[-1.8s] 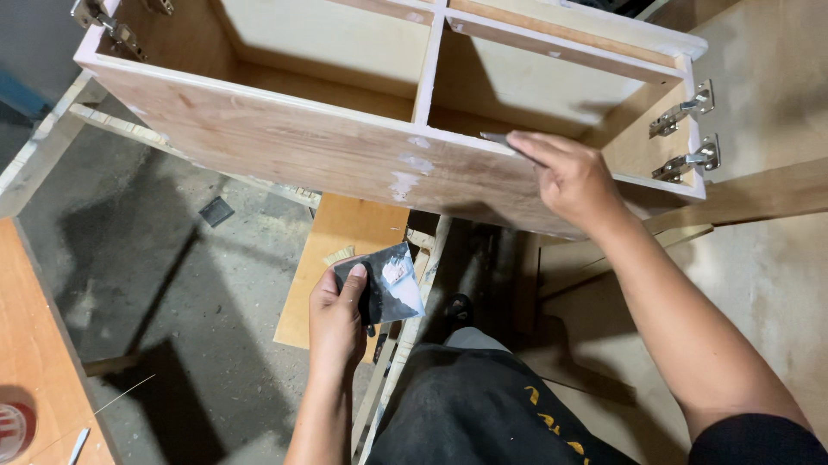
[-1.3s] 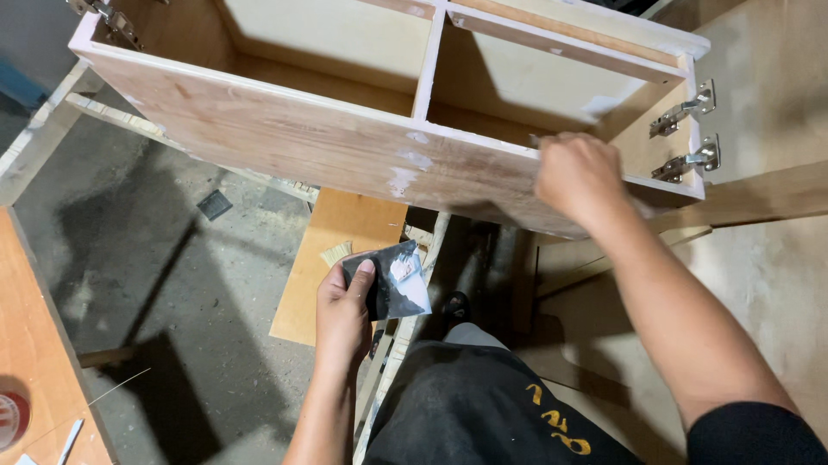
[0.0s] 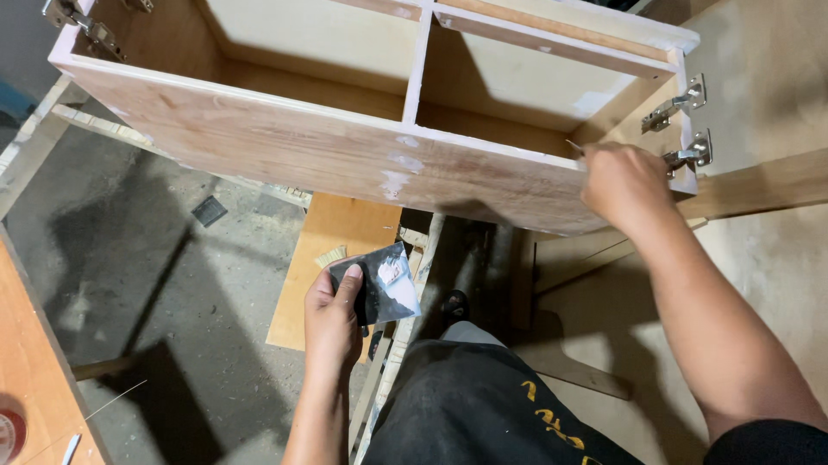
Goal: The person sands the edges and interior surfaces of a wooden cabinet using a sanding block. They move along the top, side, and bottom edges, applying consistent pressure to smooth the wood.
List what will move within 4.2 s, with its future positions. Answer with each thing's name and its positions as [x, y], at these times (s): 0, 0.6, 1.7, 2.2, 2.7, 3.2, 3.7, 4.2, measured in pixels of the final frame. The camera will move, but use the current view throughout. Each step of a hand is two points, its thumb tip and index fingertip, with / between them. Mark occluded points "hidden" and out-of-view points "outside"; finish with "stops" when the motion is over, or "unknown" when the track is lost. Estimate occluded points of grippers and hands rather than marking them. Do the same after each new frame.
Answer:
black-handled metal putty scraper: [581, 150] [451, 170] [546, 157] [496, 140] [570, 146] [417, 162] [484, 150] [459, 137]
right hand: [595, 176]/[588, 172] [482, 185]/[448, 162] [555, 176]/[554, 178] [529, 164]/[497, 138] [590, 177]/[586, 169] [437, 185]/[427, 172] [517, 167]/[480, 149] [462, 164]/[466, 158]

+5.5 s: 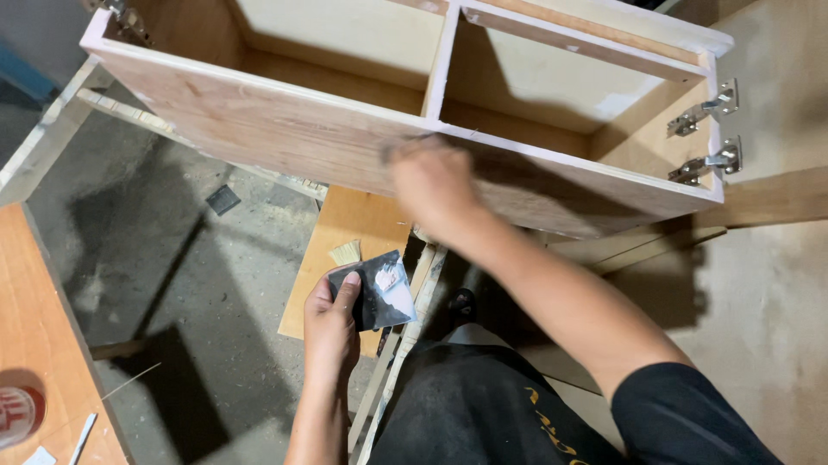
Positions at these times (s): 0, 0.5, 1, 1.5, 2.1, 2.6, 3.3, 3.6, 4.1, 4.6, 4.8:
wide black-handled scraper loaded with putty: [376, 292] [370, 294] [370, 297] [407, 275] [412, 284] [360, 284] [400, 273] [394, 281] [481, 258] [529, 247] [531, 253]
black-handled metal putty scraper: [405, 150] [524, 122] [323, 164] [500, 203] [425, 164] [367, 135] [507, 145] [427, 171] [546, 252] [650, 227] [673, 172]
left hand: [353, 274]/[357, 269] [347, 278]/[351, 272] [349, 280]/[355, 279] [387, 254]/[391, 247] [391, 266]/[394, 258] [334, 270]/[340, 263] [381, 255]/[387, 250] [373, 265]/[379, 265] [465, 234]/[468, 228] [514, 224]/[515, 221] [516, 231]/[516, 226]
right hand: [406, 172]/[404, 167] [533, 146]/[533, 141] [363, 180]/[337, 179] [517, 210]/[506, 193] [507, 155]/[513, 161] [394, 166]/[373, 121] [511, 183]/[502, 166] [454, 190]/[418, 151] [581, 256]/[539, 249] [699, 243]/[659, 234] [693, 185]/[667, 169]

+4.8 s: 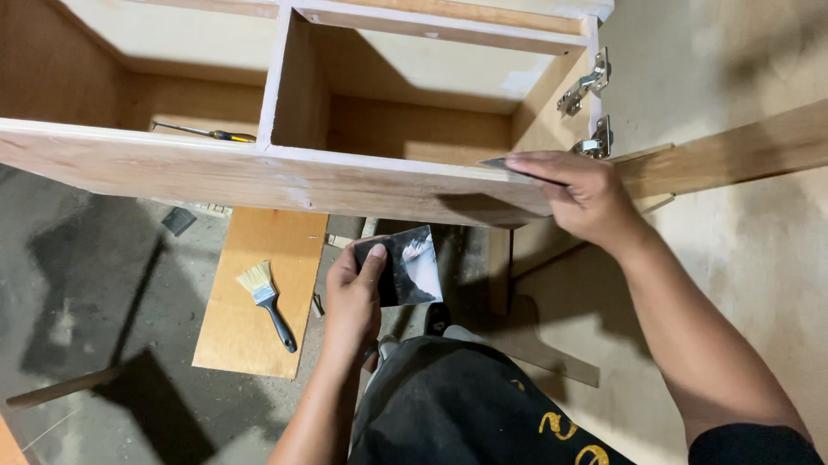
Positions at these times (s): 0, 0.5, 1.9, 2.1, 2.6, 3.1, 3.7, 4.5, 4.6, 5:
wide black-handled scraper loaded with putty: [399, 267] [388, 274] [375, 280] [375, 282] [362, 288] [363, 291] [387, 284] [363, 286] [361, 288] [353, 286]
black-handled metal putty scraper: [520, 169] [531, 168] [509, 177] [540, 167] [462, 184] [587, 171] [537, 175] [525, 176] [508, 178] [476, 168]
left hand: [377, 247]/[382, 240] [366, 257]/[372, 249] [353, 260]/[361, 253] [352, 262]/[358, 255] [340, 268]/[345, 261] [346, 272]/[351, 265] [369, 267]/[373, 259] [348, 264]/[353, 260] [345, 266]/[351, 262] [336, 267]/[342, 262]
right hand: [546, 180]/[509, 168] [555, 182]/[552, 184] [547, 190]/[506, 174] [562, 181]/[554, 181] [460, 208]/[461, 192] [596, 179]/[569, 157] [564, 176]/[547, 188] [531, 196]/[531, 196] [510, 200]/[512, 196] [498, 184]/[475, 177]

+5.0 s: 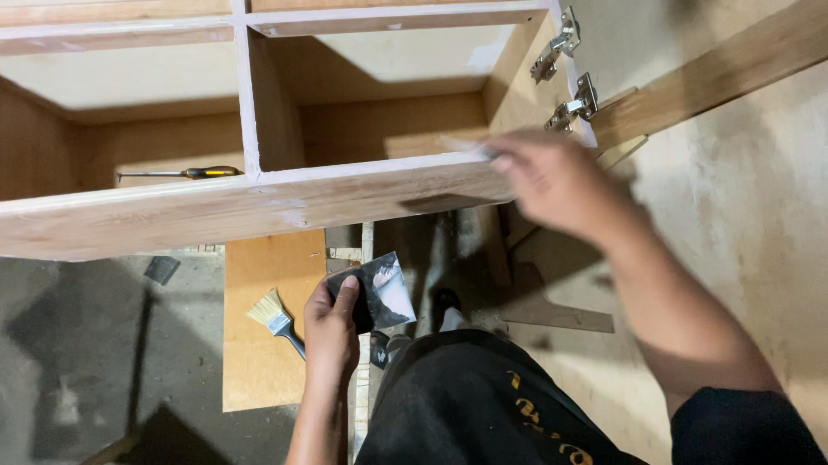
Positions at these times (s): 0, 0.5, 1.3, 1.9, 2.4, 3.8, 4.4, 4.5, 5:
wide black-handled scraper loaded with putty: [374, 293] [407, 289] [418, 284] [437, 277] [420, 280] [399, 267] [431, 263] [429, 262] [418, 272]
black-handled metal putty scraper: [479, 150] [519, 109] [553, 117] [563, 148] [615, 155] [627, 144] [573, 185] [574, 210] [598, 142]
left hand: [352, 279]/[356, 272] [384, 276]/[390, 275] [395, 271]/[400, 278] [421, 257]/[425, 259] [406, 259]/[411, 258] [383, 249]/[385, 253] [418, 245]/[421, 246] [415, 244]/[419, 248] [406, 253]/[409, 255]
right hand: [504, 161]/[478, 159] [515, 102]/[520, 106] [553, 112]/[549, 126] [560, 169]/[545, 153] [624, 198]/[620, 149] [649, 165]/[632, 138] [587, 208]/[561, 193] [597, 244]/[564, 214] [605, 177]/[599, 136]

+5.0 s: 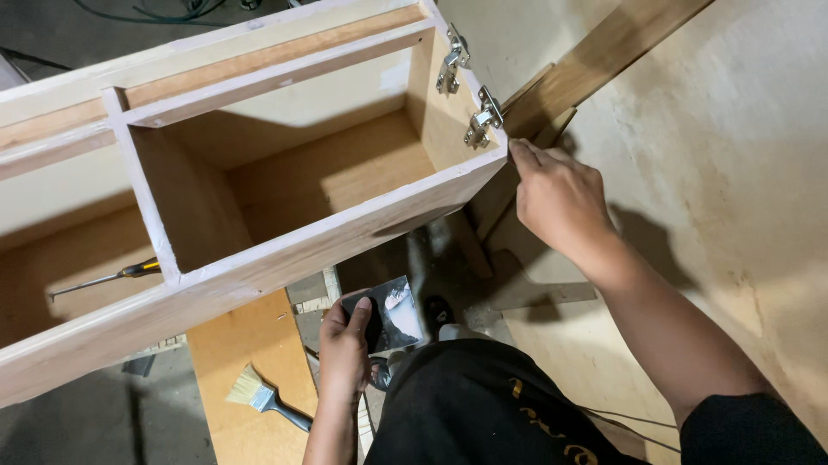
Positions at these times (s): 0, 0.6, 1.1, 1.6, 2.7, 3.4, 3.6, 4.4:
wide black-handled scraper loaded with putty: [383, 315] [366, 330] [366, 328] [362, 332] [363, 343] [368, 342] [365, 340] [344, 354]
black-handled metal putty scraper: [516, 149] [415, 210] [469, 169] [469, 167] [484, 187] [497, 211] [509, 170] [432, 187]
left hand: [365, 300]/[370, 300] [346, 317]/[348, 317] [346, 315]/[350, 313] [341, 318]/[344, 319] [342, 328]/[344, 339] [351, 328]/[355, 329] [345, 325]/[347, 332] [322, 341]/[327, 339]
right hand: [532, 180]/[515, 143] [401, 240]/[392, 197] [487, 191]/[468, 157] [495, 179]/[476, 166] [519, 207]/[485, 191] [516, 237]/[497, 205] [526, 212]/[512, 164] [473, 202]/[431, 180]

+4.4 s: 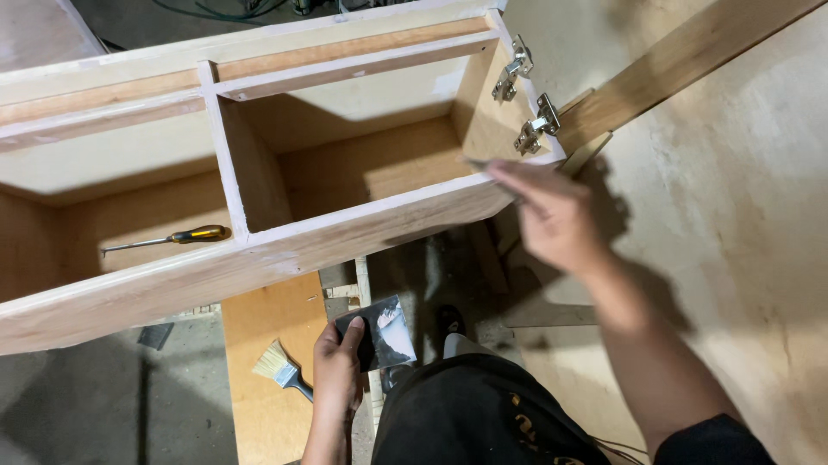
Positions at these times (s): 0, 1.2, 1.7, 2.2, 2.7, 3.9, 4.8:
wide black-handled scraper loaded with putty: [376, 336] [407, 326] [402, 333] [391, 345] [377, 360] [450, 296] [479, 280]
black-handled metal putty scraper: [494, 176] [556, 161] [488, 200] [506, 172] [334, 317] [489, 279] [537, 218]
left hand: [357, 320]/[361, 319] [389, 311]/[393, 312] [384, 318]/[387, 320] [373, 329]/[378, 327] [357, 341]/[362, 339] [430, 285]/[430, 279] [461, 262]/[456, 249]
right hand: [529, 195]/[497, 168] [581, 188]/[566, 157] [508, 230]/[483, 192] [531, 197]/[511, 160] [383, 313]/[330, 310] [513, 293]/[482, 295] [542, 211]/[532, 209]

